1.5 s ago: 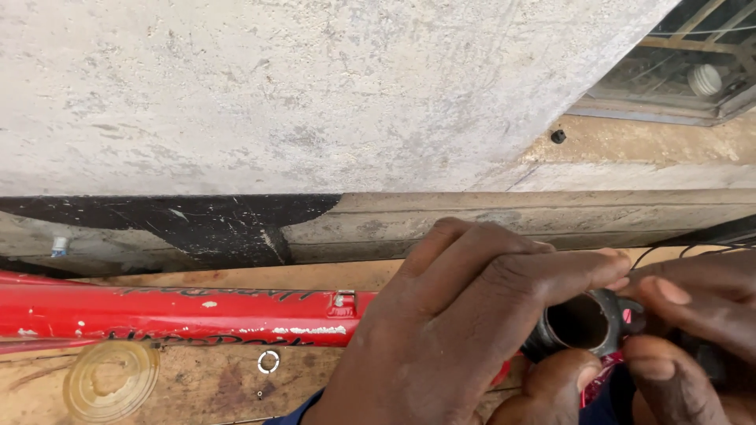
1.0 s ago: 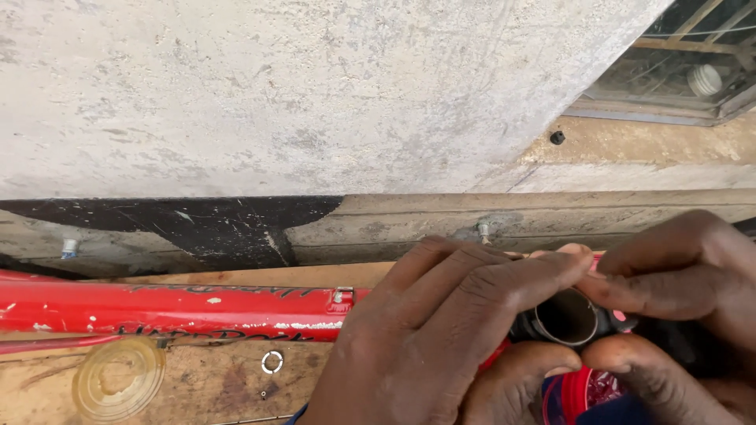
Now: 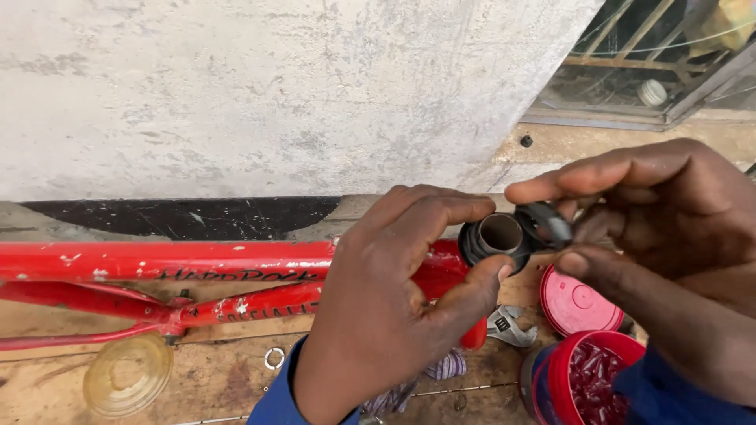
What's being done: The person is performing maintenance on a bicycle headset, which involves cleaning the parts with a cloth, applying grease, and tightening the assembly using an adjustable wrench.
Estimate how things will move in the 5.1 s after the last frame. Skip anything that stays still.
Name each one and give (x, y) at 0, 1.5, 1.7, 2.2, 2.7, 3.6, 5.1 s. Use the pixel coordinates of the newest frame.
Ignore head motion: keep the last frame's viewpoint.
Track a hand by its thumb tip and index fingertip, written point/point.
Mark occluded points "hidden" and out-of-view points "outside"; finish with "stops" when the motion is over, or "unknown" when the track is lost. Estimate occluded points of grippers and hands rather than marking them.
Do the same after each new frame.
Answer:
red bicycle frame: (236, 262) (213, 278) (212, 277) (212, 274) (215, 273) stops
black headset locknut: (546, 224) (499, 235) (498, 234) (497, 233) (497, 233) (501, 232) (504, 234)
left hand: (499, 261)/(487, 213) (484, 263)/(486, 216) (483, 267)/(486, 212) (479, 264)/(482, 211) (482, 266)/(483, 217) (480, 262)/(480, 217) (493, 268)/(453, 180)
right hand: (567, 246)/(589, 185) (513, 268)/(496, 174) (523, 257)/(508, 176) (497, 266)/(496, 165) (525, 230)/(538, 149) (482, 277)/(528, 165) (513, 244)/(501, 172)

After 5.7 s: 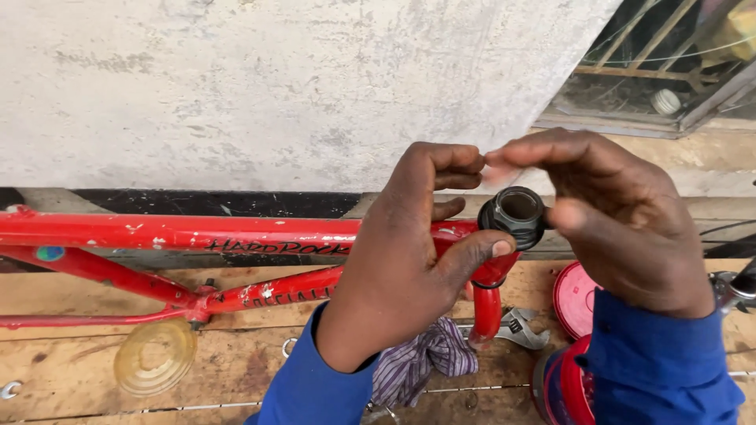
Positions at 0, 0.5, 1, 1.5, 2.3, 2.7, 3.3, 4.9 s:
red bicycle frame: (274, 235) (269, 236) (273, 237) (281, 238) (289, 253) (287, 261) (285, 248) (275, 255)
red bicycle fork: (487, 311) (487, 311) (487, 311) (487, 311) (497, 320) (499, 325) (504, 328) (510, 331)
black headset locknut: (519, 208) (516, 208) (516, 209) (530, 211) (534, 222) (535, 231) (528, 233) (528, 233)
black cable hanger: (547, 217) (547, 217) (549, 219) (550, 220) (578, 238) (576, 246) (565, 241) (565, 241)
large adjustable wrench: (510, 327) (510, 327) (510, 327) (510, 327) (510, 327) (510, 327) (510, 327) (528, 306)
left hand: (508, 236)/(475, 165) (509, 233)/(475, 166) (511, 235)/(478, 165) (538, 246)/(512, 190) (596, 239)/(532, 200) (592, 243)/(536, 230) (536, 282)/(492, 209) (467, 360)/(446, 335)
right hand: (537, 217)/(518, 157) (555, 208)/(525, 146) (530, 206)/(534, 169) (555, 287)/(531, 227) (463, 331)/(488, 256) (471, 336)/(488, 260) (476, 350)/(506, 284) (521, 310)/(514, 305)

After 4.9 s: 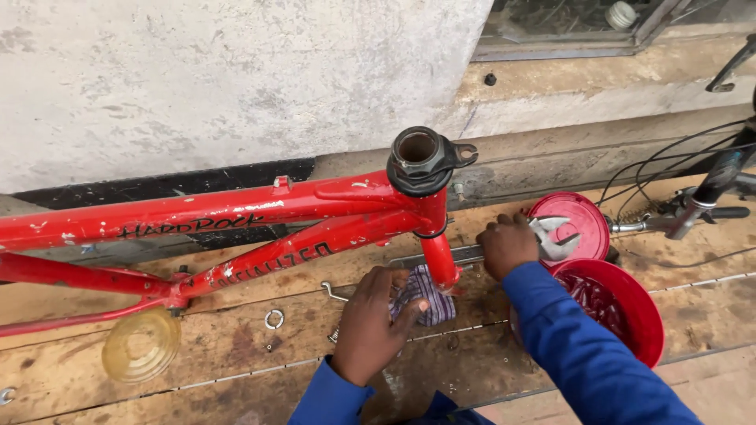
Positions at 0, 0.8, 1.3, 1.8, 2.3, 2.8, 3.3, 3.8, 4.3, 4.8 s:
red bicycle fork: (439, 260) (439, 260) (439, 260) (439, 260) (439, 260) (433, 253) (431, 253) (449, 282) (446, 278) (443, 273)
black headset locknut: (417, 150) (417, 150) (417, 150) (417, 150) (417, 150) (417, 150) (417, 150) (417, 150) (417, 150) (448, 218)
large adjustable wrench: (502, 247) (717, 326) (582, 321) (513, 320) (622, 243) (584, 118) (557, 141) (583, 201) (578, 221) (576, 214)
left hand: (425, 300)/(407, 281) outside/(574, 305) (531, 406)/(454, 347) (470, 375)/(448, 393) (479, 330)/(432, 315) (483, 236)/(441, 271) (465, 237)/(461, 238) (479, 267)/(475, 273) (465, 312)/(471, 306) (474, 259)/(473, 249)
right hand: (491, 250)/(485, 247) (651, 347)/(670, 288) (696, 336)/(603, 266) (544, 374)/(485, 273) (631, 263)/(601, 248) (560, 103)/(559, 150) (522, 119)/(467, 137) (535, 188)/(505, 223) (534, 207)/(495, 232) (538, 211)/(520, 243)

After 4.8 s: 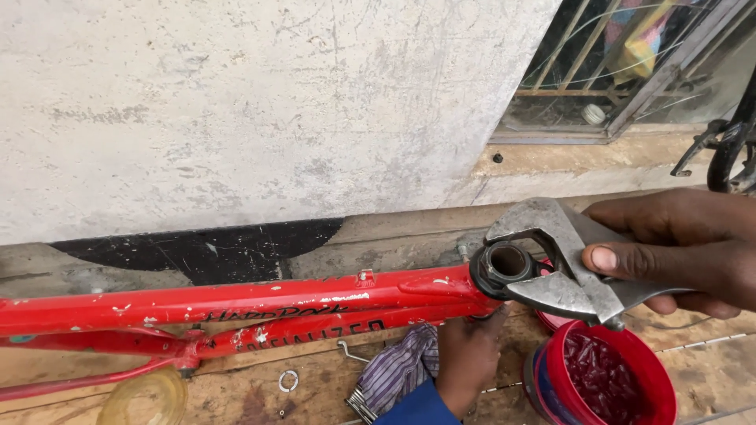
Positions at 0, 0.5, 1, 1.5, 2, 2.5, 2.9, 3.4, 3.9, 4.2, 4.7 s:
red bicycle fork: (482, 319) (482, 319) hidden hidden hidden (483, 306) hidden hidden hidden (487, 342) (489, 343)
black headset locknut: (507, 262) (503, 259) (499, 283) (499, 283) (497, 259) (483, 240) (481, 230) (486, 236) (485, 245) (487, 251) (491, 258)
large adjustable wrench: (602, 262) (619, 271) (680, 264) (619, 239) (602, 237) (614, 213) (615, 229) (616, 238) (610, 244) (610, 249) (612, 255)
left hand: (508, 305)/(505, 297) (508, 300)/(504, 297) (502, 344)/(522, 319) (530, 322)/(526, 289) (518, 303)/(512, 285) (515, 286)/(508, 292) (515, 275)/(503, 265) (520, 281)/(513, 276) (512, 290)/(506, 299) (519, 305)/(508, 297) (514, 305)/(506, 299)
right hand: (583, 256)/(564, 285) (590, 319)/(567, 262) (630, 217)/(604, 247) (569, 208)/(546, 234) (576, 255)/(537, 219) (665, 235)/(630, 168) (659, 267)/(645, 195) (658, 287)/(655, 203) (667, 223)/(645, 213) (658, 238)/(643, 243) (650, 229)/(648, 280)

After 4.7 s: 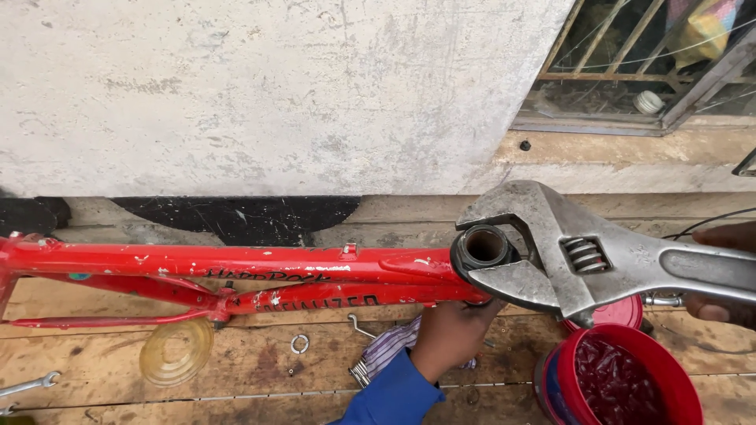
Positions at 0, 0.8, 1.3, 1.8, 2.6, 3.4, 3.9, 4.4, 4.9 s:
red bicycle frame: (269, 264) (269, 264) (269, 264) (269, 264) (192, 215) (178, 218) (182, 218) (184, 215) (223, 226)
red bicycle fork: (473, 331) (478, 333) (478, 294) (487, 305) (436, 306) (421, 314) (401, 294) (400, 284) (443, 300)
black headset locknut: (484, 247) (352, 173) stops
large adjustable wrench: (638, 260) (662, 219) (572, 277) (515, 320) (498, 311) stops
left hand: (507, 298)/(503, 292) (511, 290)/(484, 325) (512, 270)/(490, 295) (467, 312)/(454, 303) (372, 244)/(363, 241) (355, 248)/(352, 260) (355, 251)/(349, 260) (354, 248)/(348, 256) (383, 255)/(382, 249)
right hand: (689, 235)/(679, 291) (690, 224)/(676, 247) (563, 352)/(576, 323) (500, 356)/(517, 341) (455, 364)/(460, 371) (444, 374)/(455, 355) (407, 356)/(480, 274) (404, 348)/(459, 266) (435, 351)/(449, 269)

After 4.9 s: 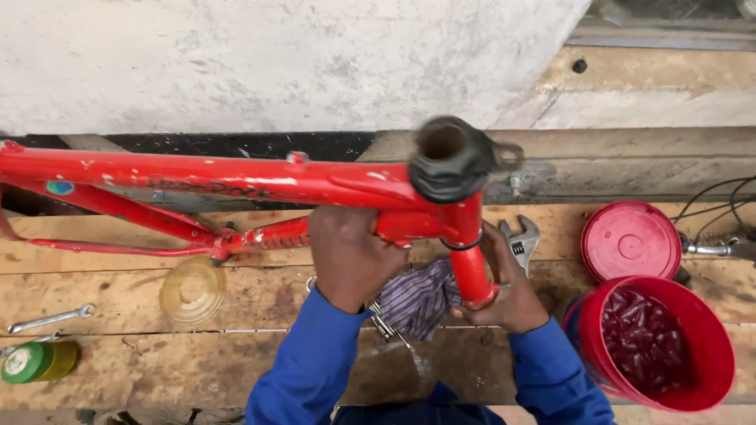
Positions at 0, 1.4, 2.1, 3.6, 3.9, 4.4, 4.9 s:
red bicycle frame: (210, 178) (243, 187) stops
red bicycle fork: (470, 274) (482, 270) (479, 271) (473, 268) (471, 267) (478, 293) (477, 278)
large adjustable wrench: (522, 254) (526, 290) (665, 266) (516, 284) (520, 280) (668, 278) (717, 162)
left hand: (399, 211)/(398, 205) (496, 259)/(472, 233) (523, 266)/(492, 251) (500, 255)/(478, 254) (501, 250)/(480, 264) (515, 252)/(518, 260) (520, 262)/(519, 263)
right hand: (453, 309)/(474, 222) (512, 300)/(515, 308) (651, 319)/(628, 289) (507, 282)/(512, 287) (510, 288)/(514, 290) (676, 274)/(651, 312) (723, 155)/(681, 171)

